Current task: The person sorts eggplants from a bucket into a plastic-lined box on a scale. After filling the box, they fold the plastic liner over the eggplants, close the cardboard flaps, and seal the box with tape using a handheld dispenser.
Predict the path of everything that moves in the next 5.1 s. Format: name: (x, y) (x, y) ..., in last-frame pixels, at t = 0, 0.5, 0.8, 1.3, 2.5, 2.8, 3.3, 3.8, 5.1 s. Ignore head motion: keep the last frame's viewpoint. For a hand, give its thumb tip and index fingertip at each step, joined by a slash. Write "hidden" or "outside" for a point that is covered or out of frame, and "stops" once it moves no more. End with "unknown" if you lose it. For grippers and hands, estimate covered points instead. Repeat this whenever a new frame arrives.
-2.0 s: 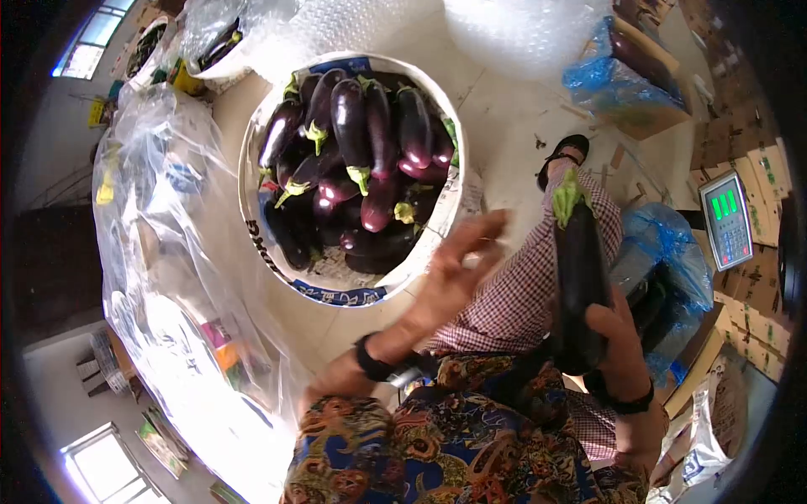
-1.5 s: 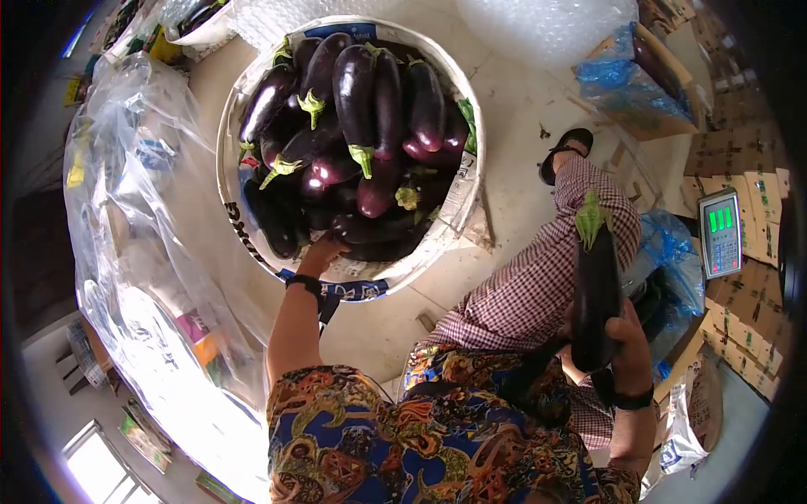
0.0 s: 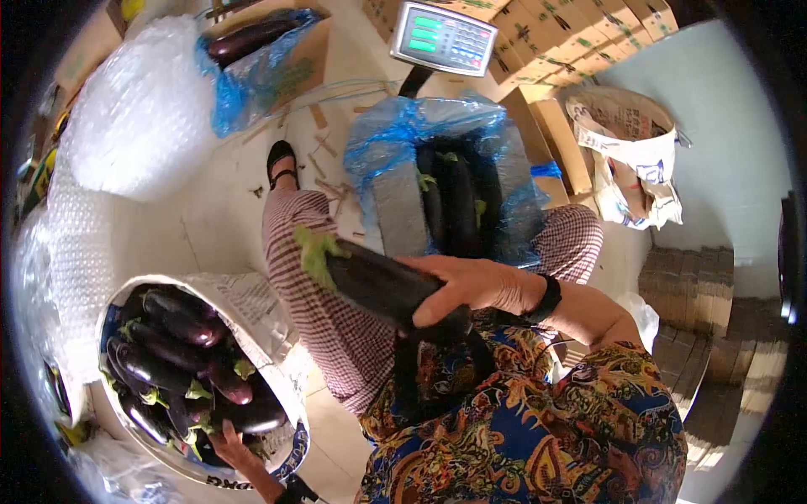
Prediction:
long dark purple eggplant: (385, 287) (437, 248) (444, 243) (387, 278) (460, 207) (552, 168) (542, 181) (507, 189) (222, 371)
dark purple eggplant: (250, 413) (246, 417) (202, 414) (242, 429) (452, 225) (461, 201) (467, 211) hidden (489, 188)
left hand: (227, 421)/(214, 417) (217, 411)/(201, 410) (175, 434)/(164, 409) (205, 427)/(205, 407) (451, 179)/(427, 157) (476, 154)/(449, 150) (471, 172)/(456, 163) (541, 193)/(501, 144) (234, 358)/(200, 335)
right hand: (420, 326)/(372, 289) (467, 266)/(425, 252) (470, 250)/(430, 251) (411, 297)/(369, 281) (451, 177)/(474, 162) (568, 131)/(557, 122) (563, 141)/(550, 138) (533, 164)/(523, 153) (524, 156)/(515, 161)

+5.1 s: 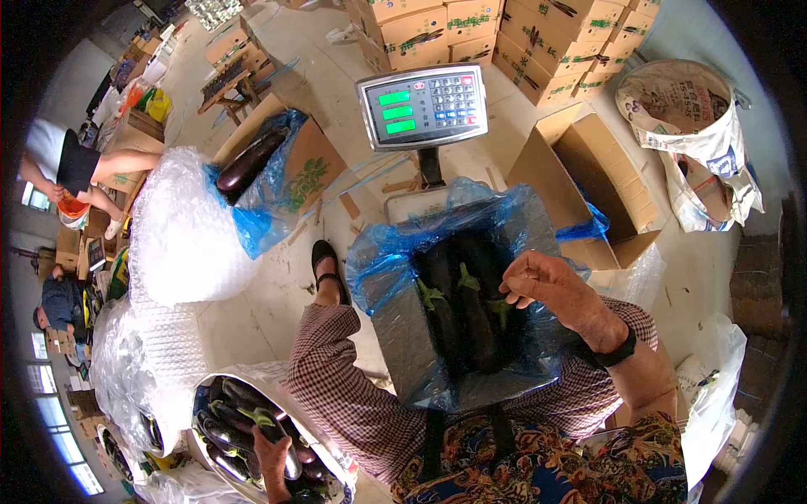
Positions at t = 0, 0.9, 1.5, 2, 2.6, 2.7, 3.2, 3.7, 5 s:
long dark purple eggplant: (280, 447) (302, 462) stops
dark purple eggplant: (478, 323) (478, 323) (478, 329) (478, 325) (488, 335) (488, 335) hidden hidden hidden
glossy dark purple eggplant: (248, 397) (248, 397) (248, 397) (256, 403) (403, 331) (392, 339) (415, 339) (475, 304) hidden
plump dark purple eggplant: (485, 268) (485, 268) (485, 268) (485, 268) (485, 268) (491, 271) (481, 264) (564, 269) (230, 426)
left hand: (288, 440)/(263, 422) (306, 454)/(282, 433) (309, 447)/(278, 431) (270, 426)/(258, 418) (433, 337)/(407, 298) (408, 339)/(385, 305) (416, 342)/(398, 305) (476, 332)/(494, 311) (256, 441)/(230, 443)
right hand: (513, 280)/(508, 281) (508, 282)/(505, 285) (471, 290)/(475, 281) (461, 284)/(464, 262) (481, 308)/(495, 300) (488, 332)/(503, 320) (476, 317)/(483, 325) (608, 351)/(597, 361) (392, 453)/(386, 439)

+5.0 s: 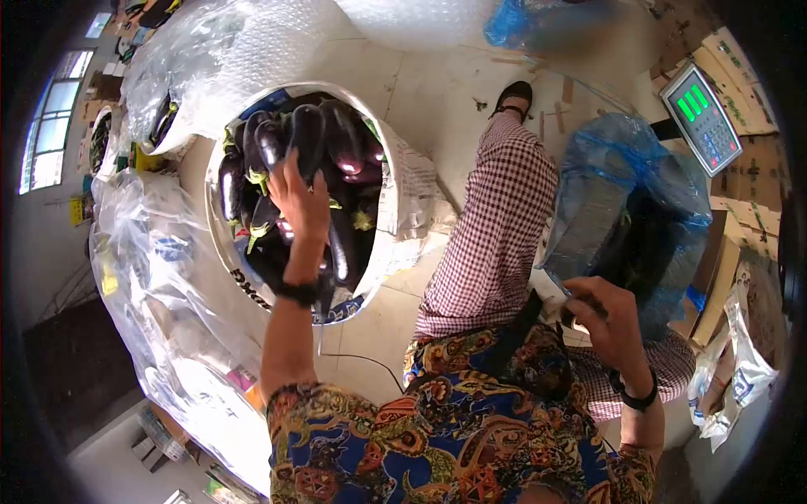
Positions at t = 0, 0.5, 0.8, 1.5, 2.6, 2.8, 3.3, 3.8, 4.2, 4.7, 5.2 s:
long dark purple eggplant: (343, 246) (356, 269) (619, 260) (630, 271) (656, 260) (656, 260) hidden hidden hidden hidden hidden
plump dark purple eggplant: (306, 141) (365, 143) (365, 143) (365, 143) (365, 143) (365, 143) (365, 143) hidden hidden hidden hidden
blue plastic liner bag: (630, 220) (630, 220) (630, 220) (630, 220) (630, 239) (620, 236) (632, 255) (632, 274) (645, 270) (638, 281) (608, 260)
left hand: (326, 179)/(295, 157) (371, 251)/(348, 231) (657, 235)/(636, 171) (654, 262)/(664, 235) (637, 152)/(636, 120) (634, 138)/(636, 125) (605, 273)/(618, 267) (587, 254)/(585, 248) (684, 223)/(686, 224) (682, 254)/(694, 242) (610, 267)/(614, 234)
right hand: (575, 305)/(573, 286) (673, 288)/(674, 278) (663, 284)/(665, 270) (684, 301)/(685, 289) (710, 236)/(718, 221) (702, 217)/(705, 210) (679, 322)/(683, 318) (689, 305)/(688, 305) (699, 264)/(703, 266) (677, 281)/(679, 275) (644, 352)/(650, 348)

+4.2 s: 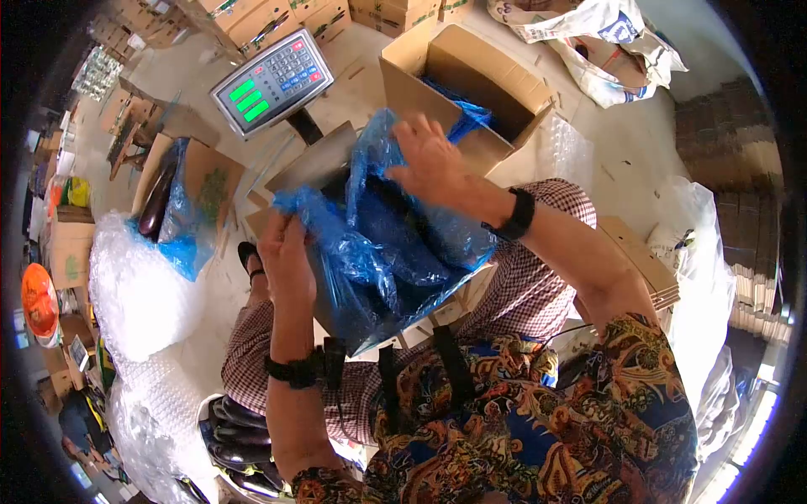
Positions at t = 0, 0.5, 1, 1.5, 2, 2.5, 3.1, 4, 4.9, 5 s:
blue plastic liner bag: (385, 239) (393, 256) (374, 269) (383, 279) (396, 247) (357, 246) (370, 249) (318, 228) stops
clear bubble wrap sheet: (565, 151) (565, 151) (565, 151) (565, 151) (565, 151) (565, 151) (565, 151) (565, 151) (614, 154) (628, 185)
left hand: (307, 218)/(311, 210) (367, 194)/(357, 171) (320, 345)/(300, 321) (376, 367)/(381, 362) (387, 216)/(390, 228) (339, 301)/(319, 266) (335, 185)/(332, 179) (372, 209)/(371, 199) (551, 122)/(533, 129) (574, 124)/(551, 123)
right hand: (390, 159)/(398, 147) (383, 224)/(382, 213) (482, 260)/(486, 243) (477, 294)/(480, 277) (465, 262)/(462, 256) (353, 244)/(342, 220) (376, 222)/(364, 208) (572, 214)/(574, 205) (606, 213)/(604, 179) (594, 264)/(592, 227)

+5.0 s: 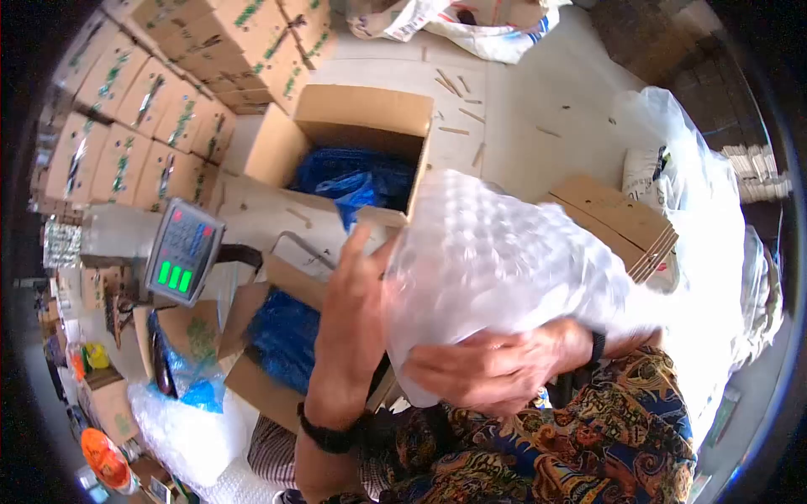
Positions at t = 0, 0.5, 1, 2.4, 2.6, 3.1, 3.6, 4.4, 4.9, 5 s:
clear bubble wrap sheet: (492, 271) (242, 404) (253, 402) (307, 371) (290, 380) (276, 387) (295, 365) (284, 379) (299, 368) (296, 373)
left hand: (362, 260)/(376, 220) (261, 439)/(226, 396) (280, 418)/(259, 387) (314, 376)/(279, 370) (323, 390)/(288, 379) (323, 400)/(294, 387) (331, 383)/(310, 370) (271, 374)/(244, 364) (262, 344)/(264, 331) (260, 350)/(259, 336)
right hand: (466, 386)/(431, 372) (421, 486)/(381, 475) (260, 423)/(218, 356) (288, 351)/(261, 332) (279, 356)/(255, 333) (282, 372)/(258, 365) (290, 352)/(270, 330) (287, 371)/(261, 347) (286, 361)/(271, 340) (289, 370)/(267, 344)

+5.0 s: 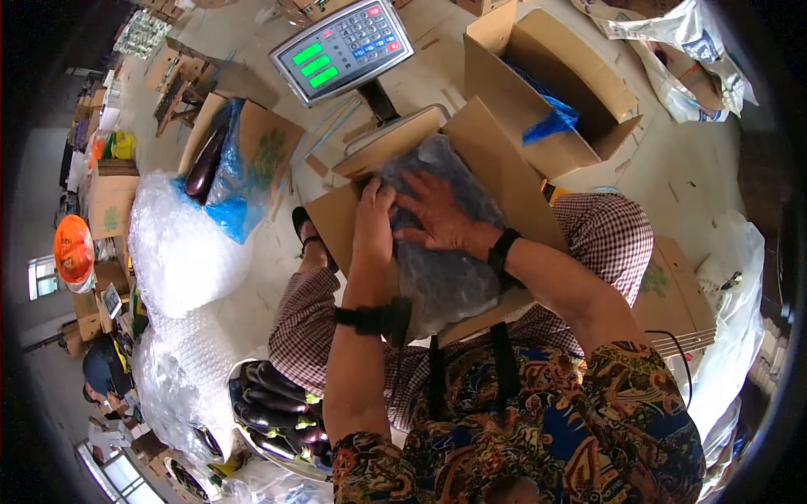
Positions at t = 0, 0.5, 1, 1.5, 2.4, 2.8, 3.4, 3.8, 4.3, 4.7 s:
cardboard box: (435, 227) (440, 229) (442, 229) (443, 227) (443, 227) (443, 225) (429, 228) (435, 222) (434, 225) (426, 204)
clear bubble wrap sheet: (444, 233) (455, 237) (460, 266) (448, 270) (436, 259) (436, 259) (436, 259) (436, 259) hidden hidden
left hand: (384, 190)/(385, 176) (408, 153)/(403, 143) (445, 210)/(426, 176) (449, 210)/(425, 174) (453, 229)/(425, 178) (451, 274)/(434, 201) (437, 256)/(418, 204) (391, 231)/(361, 207) (425, 202)/(395, 175) (411, 170)/(385, 144)
right hand: (399, 230)/(395, 189) (399, 241)/(394, 193) (472, 285)/(448, 253) (456, 306)/(445, 299) (482, 302)/(480, 288) (477, 262)/(475, 234) (459, 236)/(467, 200) (456, 220)/(475, 180) (450, 212)/(470, 175) (435, 192)/(444, 135)

